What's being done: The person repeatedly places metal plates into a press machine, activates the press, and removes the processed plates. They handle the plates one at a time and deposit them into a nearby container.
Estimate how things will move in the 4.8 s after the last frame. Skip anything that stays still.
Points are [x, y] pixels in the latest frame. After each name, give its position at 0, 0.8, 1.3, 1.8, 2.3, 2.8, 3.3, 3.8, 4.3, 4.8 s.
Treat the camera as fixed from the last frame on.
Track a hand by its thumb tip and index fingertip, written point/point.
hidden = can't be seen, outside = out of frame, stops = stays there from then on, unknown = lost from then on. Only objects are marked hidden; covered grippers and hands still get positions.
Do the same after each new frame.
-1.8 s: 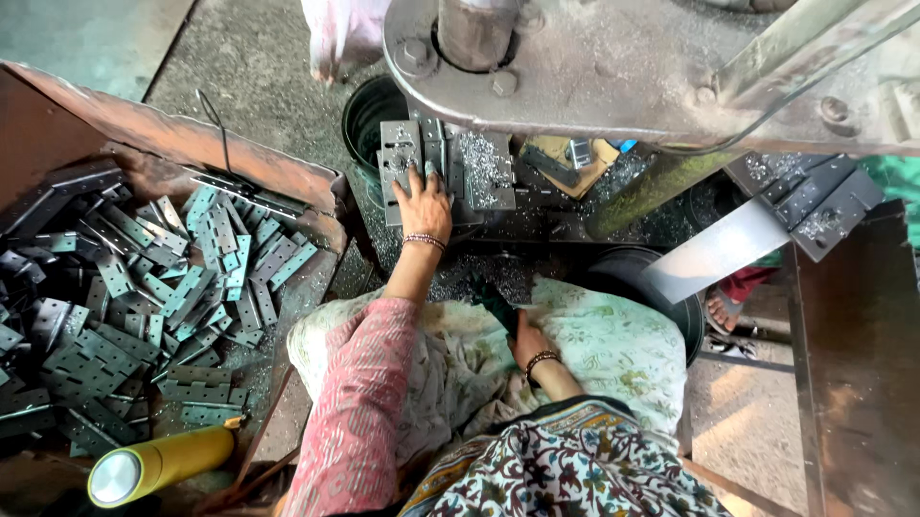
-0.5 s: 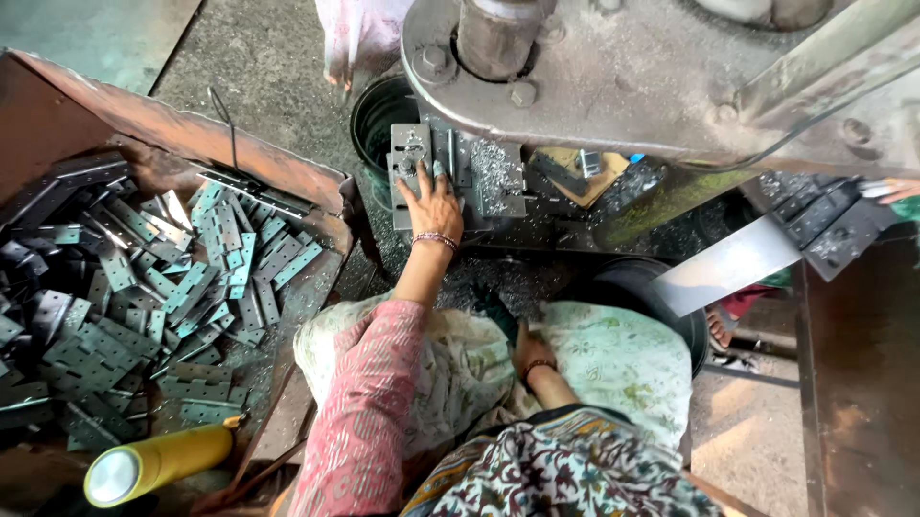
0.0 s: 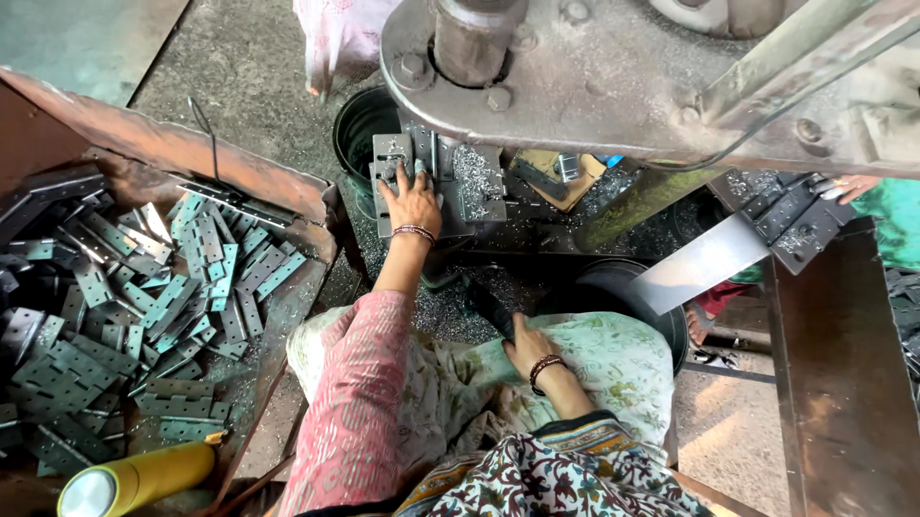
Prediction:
steel hinge plate with holes: [433, 161] [430, 178] [441, 227] [461, 221] [444, 224] [431, 196] [430, 178] [429, 172] [430, 166] [430, 158]
left hand: [440, 196]/[426, 179] [435, 219]/[422, 205] [434, 257]/[434, 236] [426, 226]/[429, 215] [412, 217]/[404, 193] [434, 227]/[429, 209] [442, 214]/[429, 197] [431, 206]/[428, 188] stops
right hand: [508, 346]/[519, 320] [507, 344]/[519, 316] [513, 345]/[525, 317] [493, 254]/[499, 240] [474, 248]/[475, 234] [491, 310]/[499, 283] [497, 340]/[508, 310] [498, 344]/[510, 317] [508, 344]/[519, 316] [495, 340]/[509, 312]

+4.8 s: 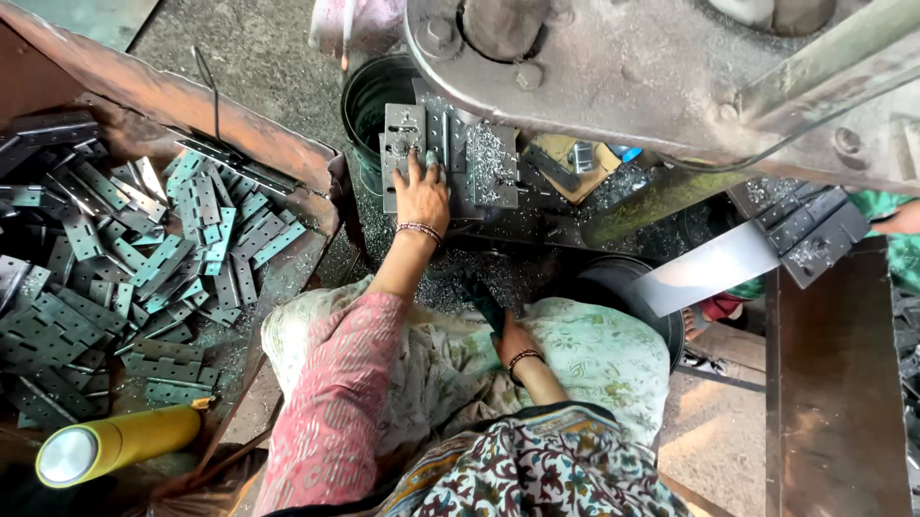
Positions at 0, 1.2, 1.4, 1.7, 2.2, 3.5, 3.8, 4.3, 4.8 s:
steel hinge plate with holes: [444, 144] [281, 214] [213, 300] [150, 364] [147, 353] stops
steel hinge plate with holes: hidden hidden hidden hidden [146, 371] [436, 143] [438, 146] [441, 143] [442, 140]
press lever with dark wrapped handle: [489, 307] [501, 296] [506, 299] [508, 298] [509, 303] [495, 298] [490, 299] [488, 307] [492, 297]
left hand: [440, 191]/[439, 170] [327, 212]/[312, 190] [273, 299]/[249, 282] [225, 334]/[168, 345] [180, 355]/[129, 367] [448, 205]/[439, 185] [449, 201]/[436, 188] [456, 199]/[437, 188] [445, 197]/[435, 184]
right hand: [493, 334]/[509, 307] [517, 317]/[517, 296] [520, 319]/[519, 299] [521, 319]/[521, 300] [525, 322]/[526, 302] [500, 323]/[510, 293] [498, 329]/[511, 298] [493, 335]/[506, 310] [500, 332]/[515, 309]

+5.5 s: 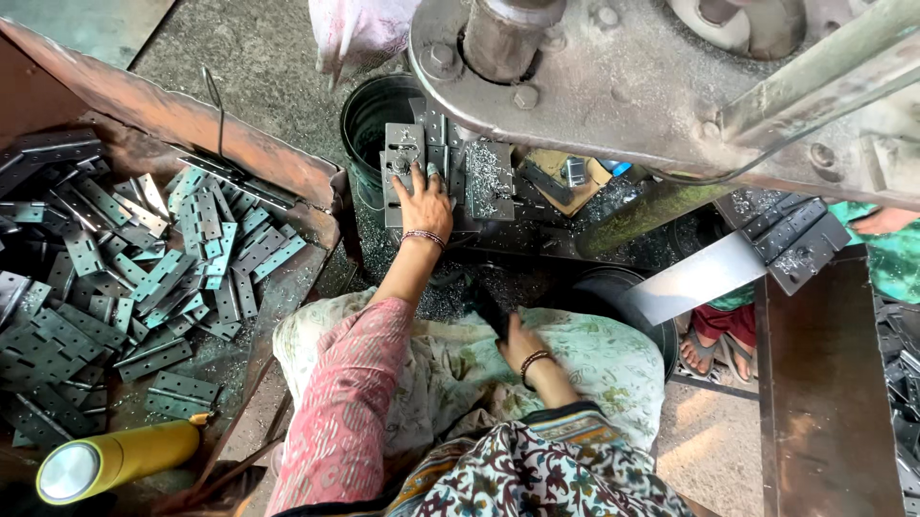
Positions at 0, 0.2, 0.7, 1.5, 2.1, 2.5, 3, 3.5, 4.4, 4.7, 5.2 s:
steel hinge plate with holes: [444, 161] [446, 160] [442, 164] [444, 155] [434, 158] [445, 188] [437, 178] [449, 186] [494, 198] [488, 199] [464, 195]
press lever with dark wrapped handle: [490, 312] [488, 322] [491, 313] [489, 322] [488, 307] [489, 296] [492, 280] [491, 287] hidden hidden hidden
left hand: [447, 200]/[438, 192] [446, 201]/[440, 187] [439, 196]/[435, 183] [448, 194]/[438, 177] [441, 197]/[430, 173] [445, 240]/[443, 222] [430, 204]/[423, 198] [438, 212]/[438, 197] [448, 200]/[453, 192] [432, 195]/[432, 183] [461, 223]/[449, 201]
right hand: [499, 342]/[513, 314] [492, 348]/[506, 321] [500, 345]/[514, 318] [493, 348]/[508, 323] [497, 340]/[510, 314] [505, 333]/[518, 314] [507, 322]/[517, 300] [504, 325]/[515, 302] [510, 224]/[523, 208] [509, 220]/[517, 214] [479, 264]/[480, 232]

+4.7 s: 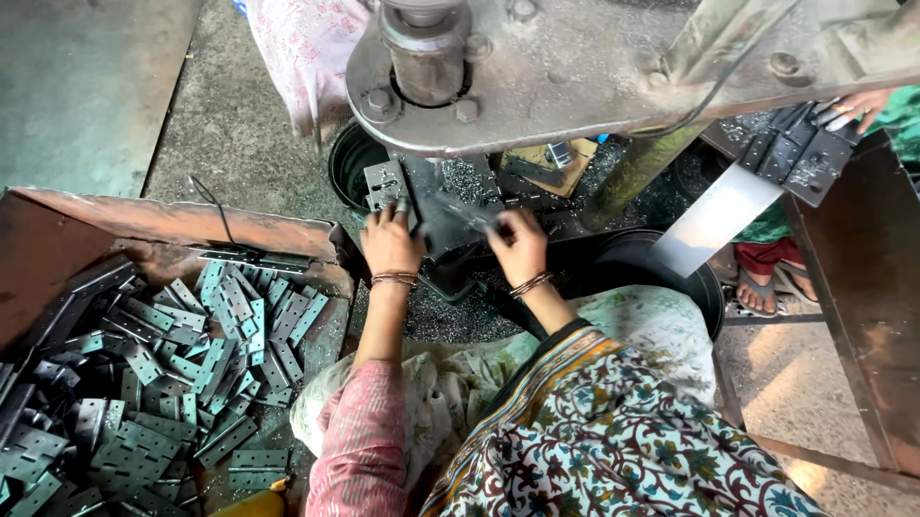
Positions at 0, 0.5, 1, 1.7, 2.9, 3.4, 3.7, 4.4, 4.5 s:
steel hinge plate with holes: [460, 220] [441, 221] [438, 208] [437, 193] [429, 181] [429, 173] [433, 170] [207, 415] [196, 430]
left hand: [412, 230]/[409, 219] [446, 248]/[430, 231] [441, 239]/[432, 232] [443, 221]/[431, 212] [447, 224]/[429, 205] [445, 210]/[428, 197] [440, 210]/[423, 197] [258, 385]/[241, 385] [264, 399]/[247, 400]
right hand: [486, 233]/[491, 225] [472, 280]/[464, 251] [514, 335]/[519, 310] [515, 331]/[521, 308] [510, 328]/[517, 305] [510, 329]/[516, 302] [514, 328]/[518, 299] [522, 319]/[504, 300] [521, 319]/[502, 300]

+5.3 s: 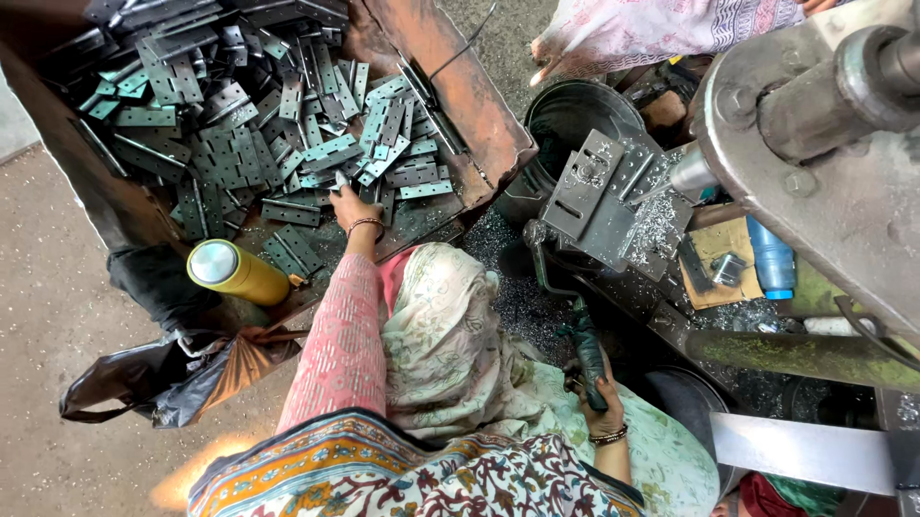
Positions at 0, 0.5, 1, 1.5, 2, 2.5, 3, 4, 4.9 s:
steel hinge plate with holes: hidden [356, 191] [546, 177] [602, 216] [611, 195] [614, 189] [615, 182] stops
press lever with dark wrapped handle: [589, 359] [589, 358] [577, 345] [580, 339] [565, 341] [567, 335] [565, 335] [571, 332] [555, 338]
left hand: [378, 208]/[339, 180] [385, 201]/[354, 177] [548, 196]/[548, 161] [587, 256]/[607, 237] [592, 242]/[600, 232] [589, 224]/[593, 208] [594, 215]/[592, 206] [589, 222]/[583, 211] [592, 209]/[590, 200]
right hand: [600, 381]/[591, 344] [599, 374]/[587, 341] [590, 369]/[580, 333] [586, 364]/[591, 335] [553, 365]/[581, 346] [560, 362]/[586, 344] [556, 363]/[580, 348] [564, 363]/[589, 346] [549, 372]/[577, 352]

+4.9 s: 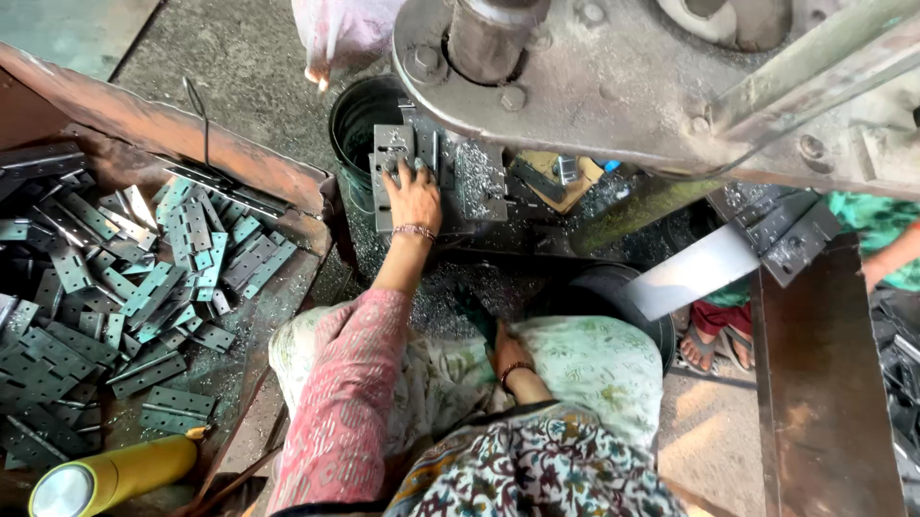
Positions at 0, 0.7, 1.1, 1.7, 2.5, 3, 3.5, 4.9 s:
steel hinge plate with holes: [433, 159] [437, 156] [439, 153] [435, 198] [442, 196] [459, 221] [446, 198] [438, 170]
press lever with dark wrapped handle: [479, 316] [481, 317] [480, 314] [489, 306] [496, 290] [490, 291] [484, 293] [483, 316]
left hand: [432, 194]/[428, 185] [431, 192]/[429, 171] [430, 187]/[428, 166] [435, 241]/[430, 226] [433, 213]/[419, 211] [414, 212]/[403, 190] [447, 229]/[437, 214] [435, 205]/[432, 186]
right hand: [490, 349]/[504, 316] [492, 346]/[504, 316] [487, 345]/[501, 315] [499, 339]/[512, 315] [492, 295]/[507, 269] [484, 246]/[487, 229] [484, 309]/[491, 274] [496, 349]/[508, 320]

